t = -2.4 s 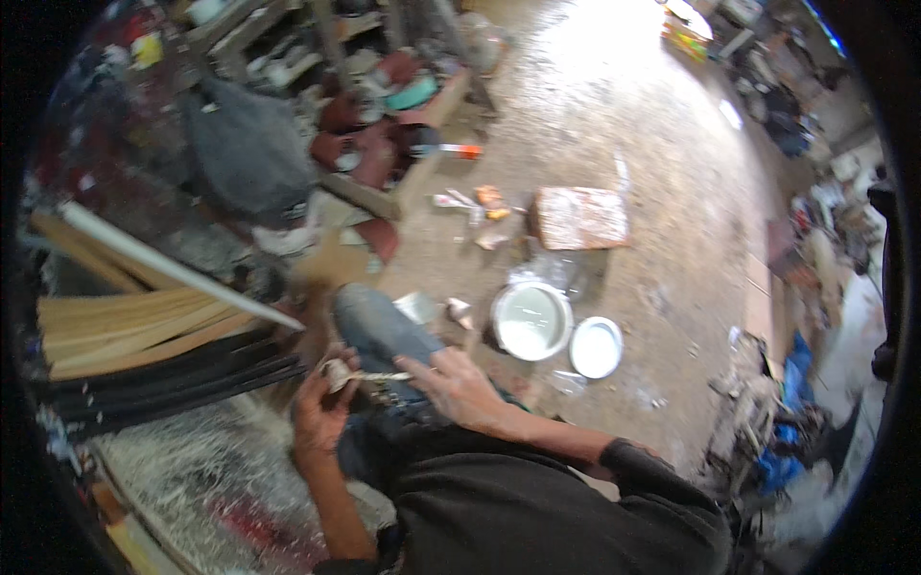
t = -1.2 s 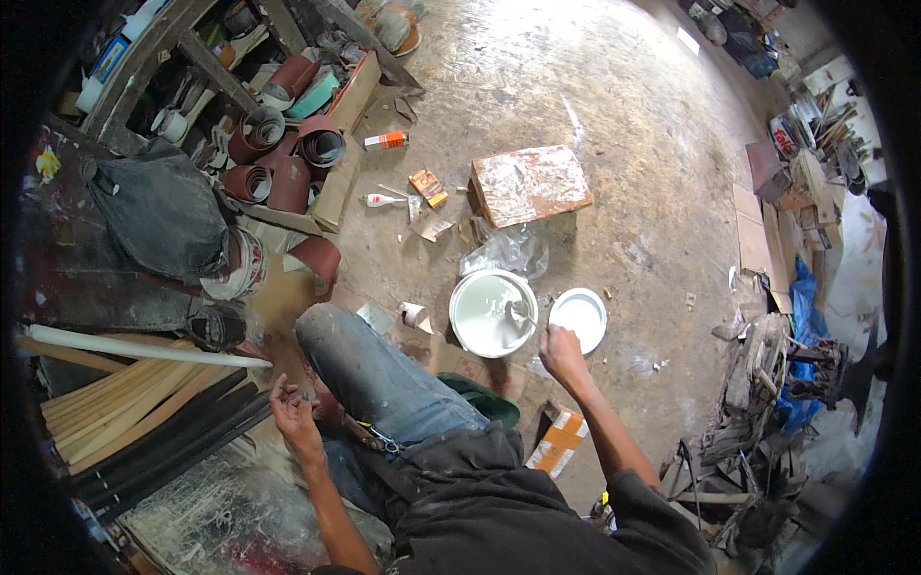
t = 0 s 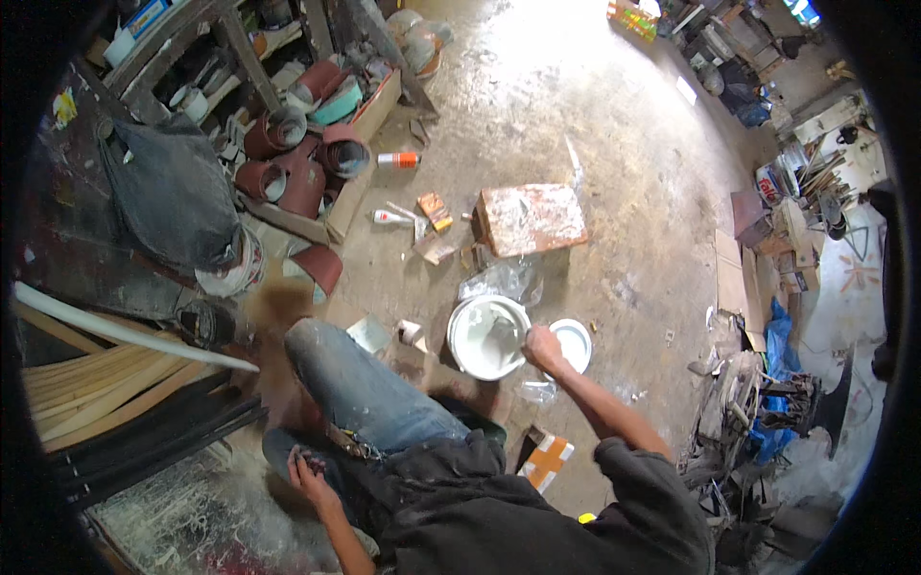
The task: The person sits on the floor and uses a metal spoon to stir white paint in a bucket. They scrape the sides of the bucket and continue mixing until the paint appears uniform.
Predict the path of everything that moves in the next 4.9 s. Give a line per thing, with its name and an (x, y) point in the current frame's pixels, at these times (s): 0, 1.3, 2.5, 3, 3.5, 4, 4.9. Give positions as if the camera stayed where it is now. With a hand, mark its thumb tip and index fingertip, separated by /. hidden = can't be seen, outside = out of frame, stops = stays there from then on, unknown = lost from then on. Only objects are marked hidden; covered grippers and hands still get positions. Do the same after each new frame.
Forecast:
metal spoon: (515, 354) (480, 341) (506, 340) (510, 343) (501, 372) (512, 357) (505, 353)
right hand: (522, 346)/(528, 347) (494, 353)/(496, 354) (524, 355)/(529, 357) (523, 352)/(526, 353) (509, 369)/(507, 376) (528, 375)/(529, 387) (511, 358)/(517, 364)

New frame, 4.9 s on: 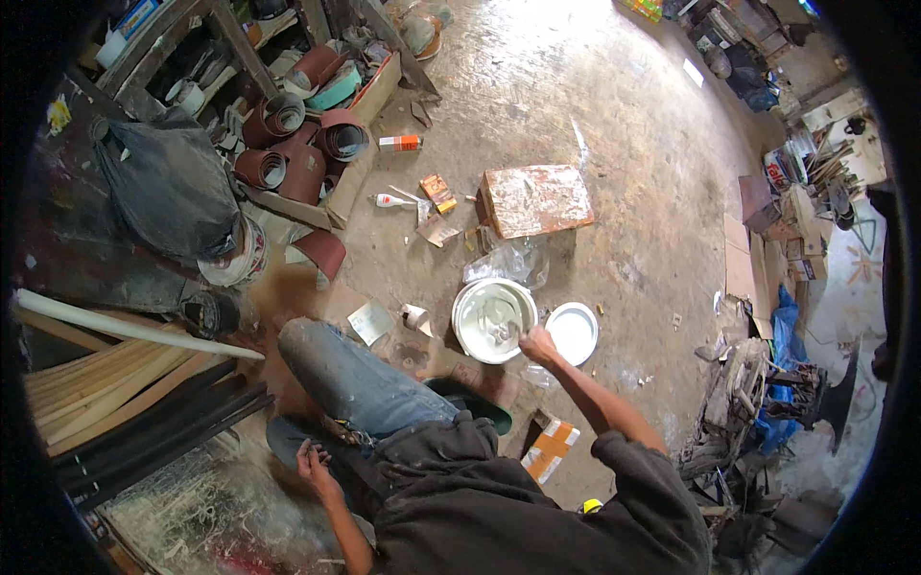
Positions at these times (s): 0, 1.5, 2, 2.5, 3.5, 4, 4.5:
metal spoon: (511, 335) (502, 313) (505, 316) (497, 313) (507, 342) (509, 308) (498, 325)
right hand: (516, 340)/(523, 346) (508, 311)/(512, 314) (530, 318)/(514, 312) (508, 310)/(508, 307) (517, 332)/(520, 340) (512, 319)/(514, 322) (505, 323)/(507, 327)

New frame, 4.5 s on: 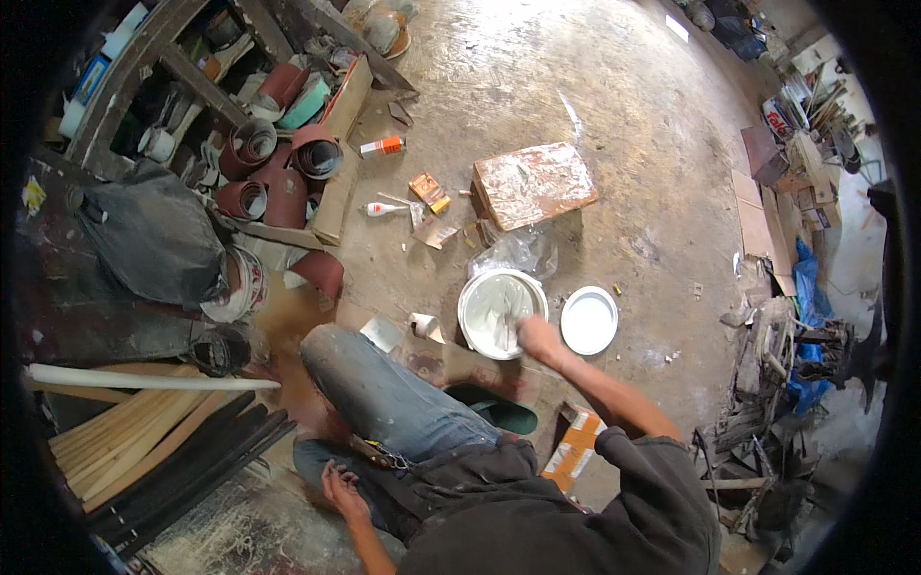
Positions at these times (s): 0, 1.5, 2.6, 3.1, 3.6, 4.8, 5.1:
metal spoon: (511, 322) (505, 301) (517, 323) (497, 320) (513, 323) (519, 326) (521, 340)
left hand: (331, 469)/(331, 460) (328, 468)/(330, 461) (322, 474)/(326, 461) (326, 480)/(331, 465) (305, 470)/(295, 462) (323, 462)/(320, 457) (320, 462)/(317, 456)
right hand: (518, 319)/(521, 322) (510, 303)/(519, 312) (520, 307)/(526, 308) (513, 315)/(515, 315) (521, 321)/(531, 322) (523, 325)/(526, 329) (531, 343)/(534, 352)

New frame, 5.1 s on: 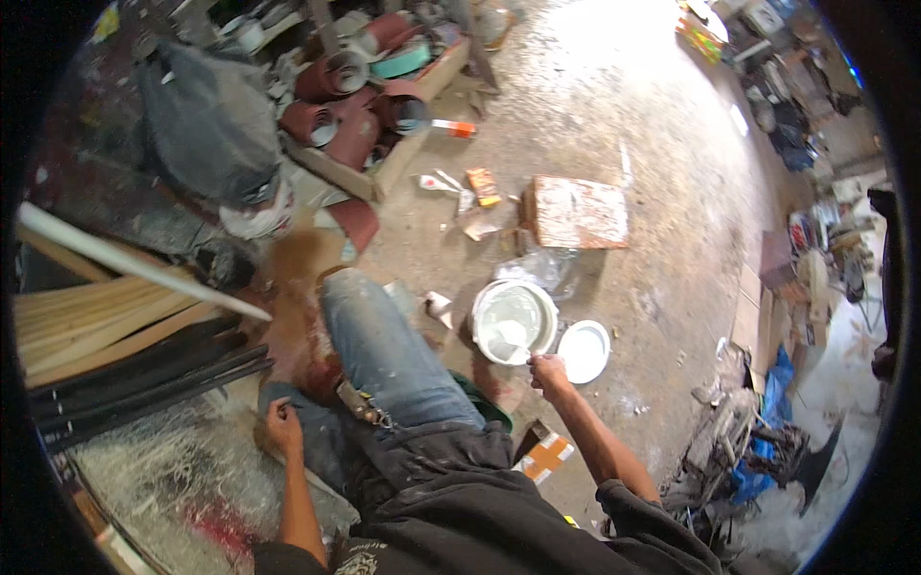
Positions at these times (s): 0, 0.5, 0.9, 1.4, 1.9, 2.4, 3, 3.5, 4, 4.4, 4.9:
metal spoon: (521, 349) (523, 335) (516, 330) (520, 332) (513, 329) (509, 315) (499, 330) (503, 340) (534, 346) (545, 311) (501, 323)
left hand: (288, 409)/(286, 401) (285, 404)/(284, 399) (287, 404)/(286, 399) (284, 406)/(283, 399) (255, 438)/(259, 428) (270, 446)/(274, 437) (277, 446)/(279, 437) stops
right hand: (530, 354)/(529, 364) (524, 343)/(525, 344) (531, 320)/(535, 320) (529, 327)/(533, 328) (516, 327)/(525, 331) (519, 325)/(530, 322) (496, 328)/(501, 334) (518, 359)/(522, 359) (543, 343)/(548, 344) (548, 325)/(551, 328) (503, 333)/(502, 323)

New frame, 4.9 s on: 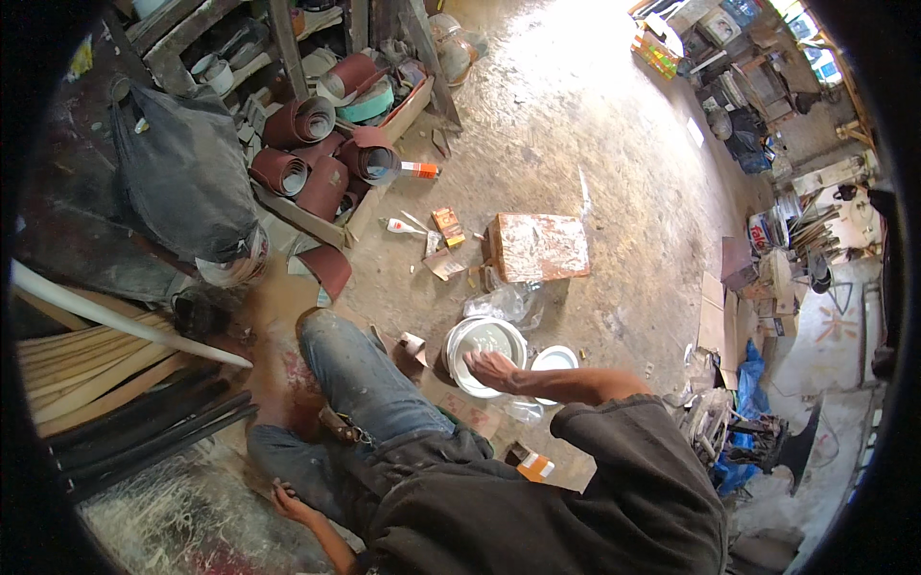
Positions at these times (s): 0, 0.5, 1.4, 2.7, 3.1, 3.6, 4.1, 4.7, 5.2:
metal spoon: (473, 356) (487, 354) (498, 362) (493, 345) (501, 357) (502, 351) (495, 348) (484, 363) (496, 357)
right hand: (476, 365)/(474, 357) (506, 354)/(506, 353) (495, 357)/(498, 360) (485, 355)/(489, 360) (496, 362)/(496, 361) (494, 352)/(494, 351) (489, 358)/(492, 354) (481, 357)/(484, 358) (493, 346)/(495, 345)

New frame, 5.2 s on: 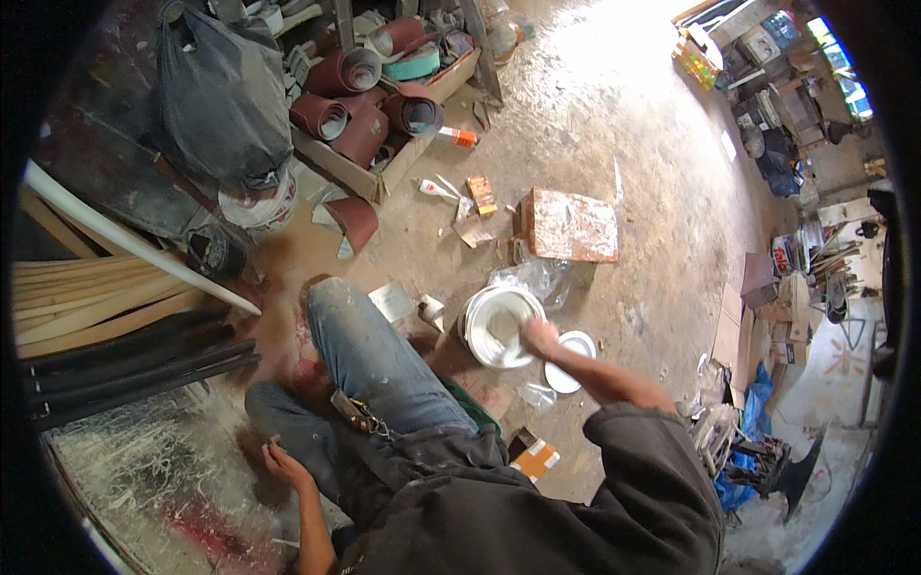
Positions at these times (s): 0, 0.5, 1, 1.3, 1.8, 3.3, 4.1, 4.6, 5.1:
metal spoon: (515, 333) (524, 334) (518, 335) (501, 327) (493, 331) (493, 333) (525, 332) (496, 343) (506, 325)
right hand: (514, 321)/(515, 322) (515, 329)/(519, 330) (516, 332)/(521, 339) (508, 327)/(512, 335) (501, 332)/(506, 341) (510, 352)/(513, 354) (524, 329)/(528, 335) (507, 355)/(505, 344) (519, 322)/(519, 320)

